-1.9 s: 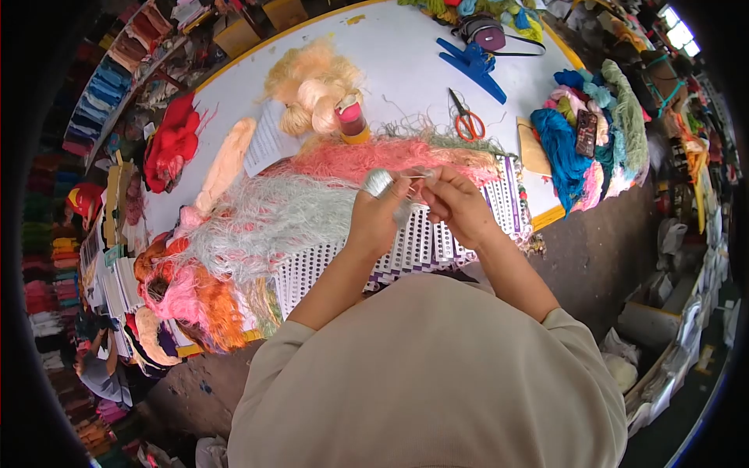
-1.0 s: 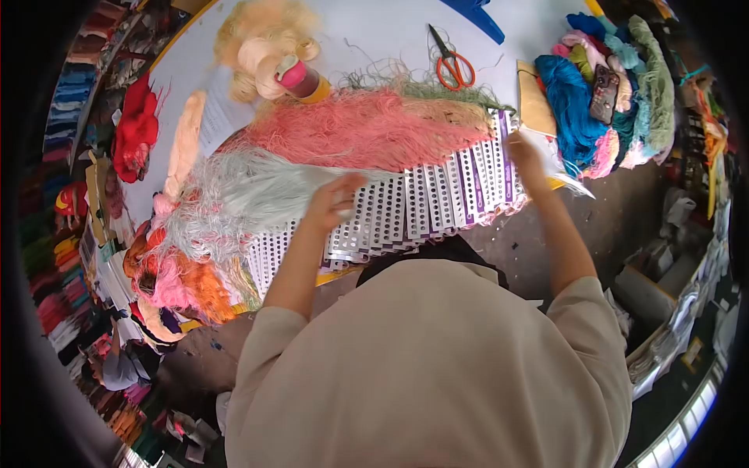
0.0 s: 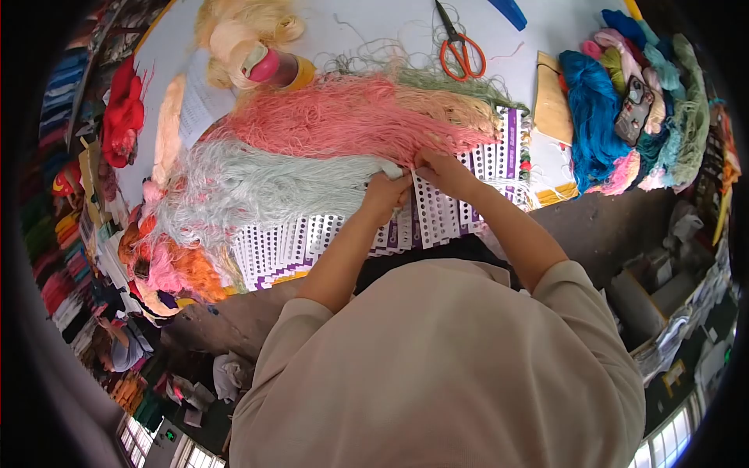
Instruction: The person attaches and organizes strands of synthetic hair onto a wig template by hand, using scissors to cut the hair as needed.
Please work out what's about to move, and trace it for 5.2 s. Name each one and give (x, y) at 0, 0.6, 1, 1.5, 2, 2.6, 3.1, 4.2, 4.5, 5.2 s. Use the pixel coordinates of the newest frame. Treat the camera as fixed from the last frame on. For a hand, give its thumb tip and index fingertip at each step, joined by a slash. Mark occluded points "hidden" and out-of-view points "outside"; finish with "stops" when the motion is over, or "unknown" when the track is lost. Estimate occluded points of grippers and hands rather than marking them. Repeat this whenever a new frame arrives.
pale silver-grey thread bundle: (298, 184) (296, 185) (300, 186) (267, 196) (246, 195) (219, 262) (190, 302) (204, 331) (201, 332) (245, 258)
left hand: (411, 178)/(410, 183) (388, 179)/(388, 184) (413, 189)/(418, 185) (223, 190)/(230, 188) (236, 205)/(253, 196) (267, 243)/(328, 193) (252, 285)/(299, 270) (263, 343)/(307, 314) (265, 340)/(296, 323) (212, 239)/(219, 239)
right hand: (421, 172)/(421, 166) (423, 177)/(419, 170) (417, 180)/(414, 168) (419, 185)/(416, 170) (436, 103)/(441, 79) (334, 238)/(335, 232) (307, 289)/(307, 286) (296, 344)/(297, 337) (296, 345)/(297, 340) (518, 246)/(509, 237)

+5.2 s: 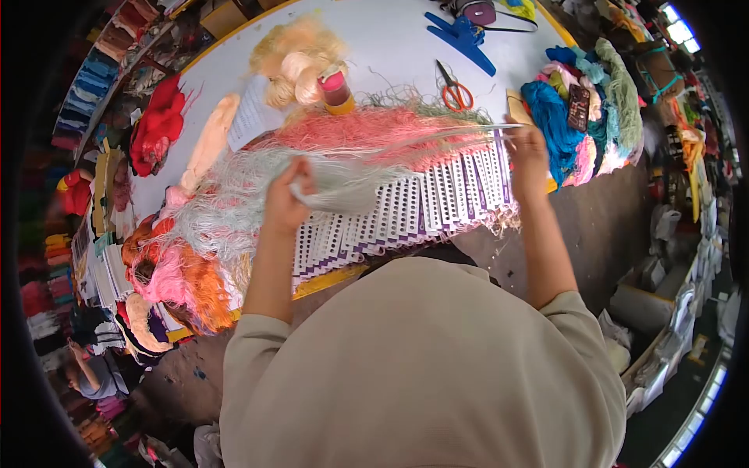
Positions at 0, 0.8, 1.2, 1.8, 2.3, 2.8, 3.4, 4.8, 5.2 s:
pale silver-grey thread bundle: (318, 184) (347, 168) (357, 163) (357, 165) (355, 161) (362, 163) (329, 155) (272, 174) (273, 185)
left hand: (294, 160)/(302, 160) (437, 168)/(435, 174) (440, 163)/(441, 168) (422, 163)/(424, 167) (428, 160)/(426, 163) (448, 169)/(448, 173) (299, 134)/(306, 142) (376, 166)/(389, 163) (360, 191)/(371, 200)
right hand: (520, 129)/(513, 130) (459, 157)/(458, 155) (449, 158)/(448, 158) (450, 160)/(448, 158) (447, 165)/(444, 163) (445, 166)/(441, 163) (451, 165)/(445, 155) (411, 180)/(405, 178) (404, 222)/(404, 216)

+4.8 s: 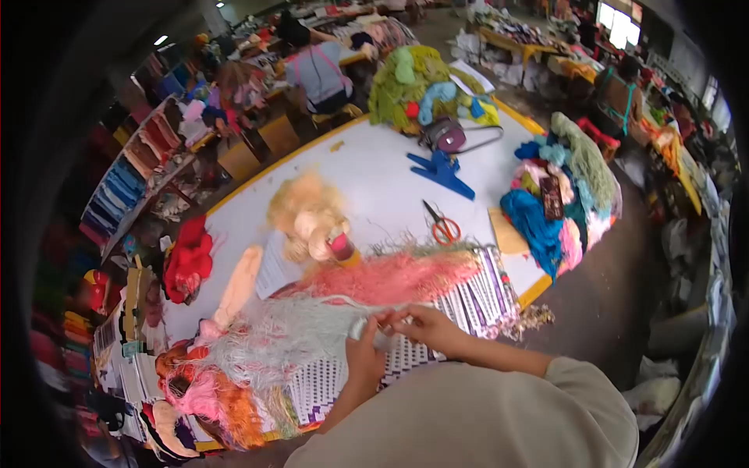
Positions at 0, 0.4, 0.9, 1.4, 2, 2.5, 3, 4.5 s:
pale silver-grey thread bundle: (298, 330) (300, 336) (287, 340) (279, 343) (284, 341) (280, 344) stops
left hand: (373, 319)/(383, 315) (365, 337)/(375, 343) (357, 338)/(366, 338) (321, 308)/(349, 289) (356, 310)/(368, 294) (348, 311)/(364, 301) (358, 315)/(365, 310) (351, 324)/(361, 316)
right hand: (397, 327)/(394, 325) (397, 357)/(399, 352) (383, 365)/(384, 360) (362, 312)/(358, 302) (367, 310)/(365, 308) (367, 315)/(366, 314) (371, 316)/(367, 314) (364, 323)/(361, 324)

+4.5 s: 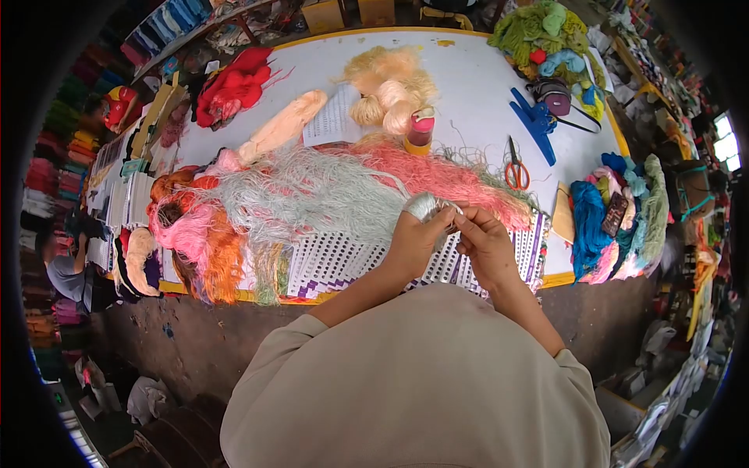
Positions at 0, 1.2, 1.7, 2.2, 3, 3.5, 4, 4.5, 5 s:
pale silver-grey thread bundle: (339, 199) (364, 199) (366, 199) (390, 202) (417, 207) (431, 205) (420, 207) (432, 203) (445, 199)
left hand: (450, 210)/(459, 208) (456, 207)/(477, 205) (462, 214)/(475, 208) (359, 175)/(362, 172) (493, 233)/(490, 237) (493, 232)/(492, 236) (482, 237)/(481, 239) (486, 223)/(483, 227) (505, 241)/(501, 244)
right hand: (461, 217)/(455, 216) (468, 221)/(467, 222) (478, 221)/(478, 219) (588, 217)/(580, 217) (504, 227)/(503, 225) (501, 231)/(501, 230) stops

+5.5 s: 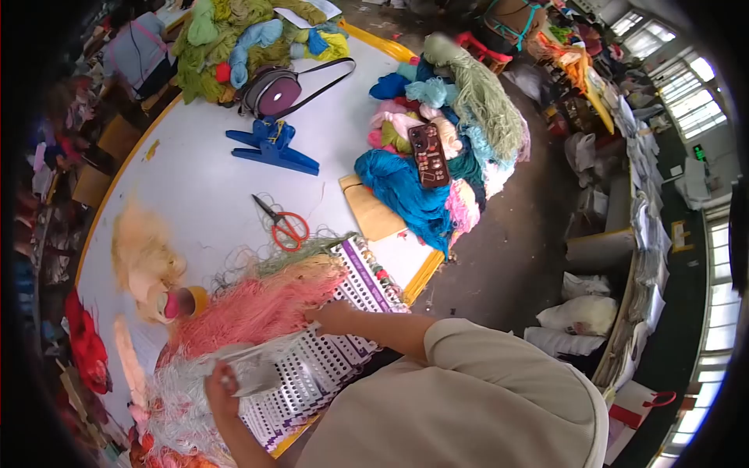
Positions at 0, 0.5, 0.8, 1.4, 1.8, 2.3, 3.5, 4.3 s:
pale silver-grey thread bundle: (234, 372) (198, 412) (193, 449) (193, 457) (223, 462) outside (214, 412) (209, 422)
left hand: (220, 362)/(222, 366) (226, 401)/(234, 404) (247, 423)/(255, 421) (260, 424)/(268, 419) (295, 400)/(306, 404) (295, 425)/(304, 422) (249, 378)/(259, 378) (239, 387)/(248, 388)
right hand: (320, 339)/(313, 322) (325, 316)/(318, 296) unknown

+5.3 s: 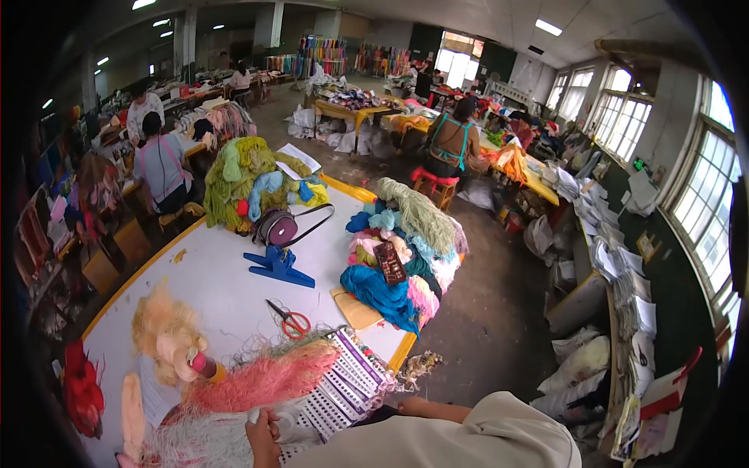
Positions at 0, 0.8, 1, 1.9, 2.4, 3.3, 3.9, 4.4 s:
pale silver-grey thread bundle: (228, 439) (212, 445) (197, 440) (202, 432) (204, 432) (206, 440) (231, 431) (233, 426)
left hand: (262, 409)/(270, 411) (252, 398)/(259, 400) (245, 383)/(254, 377) (249, 383)/(258, 375) (242, 379)/(261, 374) (246, 404)/(251, 402) (297, 414)/(296, 418) (292, 407)/(294, 414)
right hand: (398, 410)/(400, 411) (343, 395)/(350, 399) (292, 373)/(292, 379) (265, 383)/(266, 383) (272, 374)/(271, 377) (292, 385)/(292, 391) (304, 414)/(310, 412) (302, 409)/(304, 407)

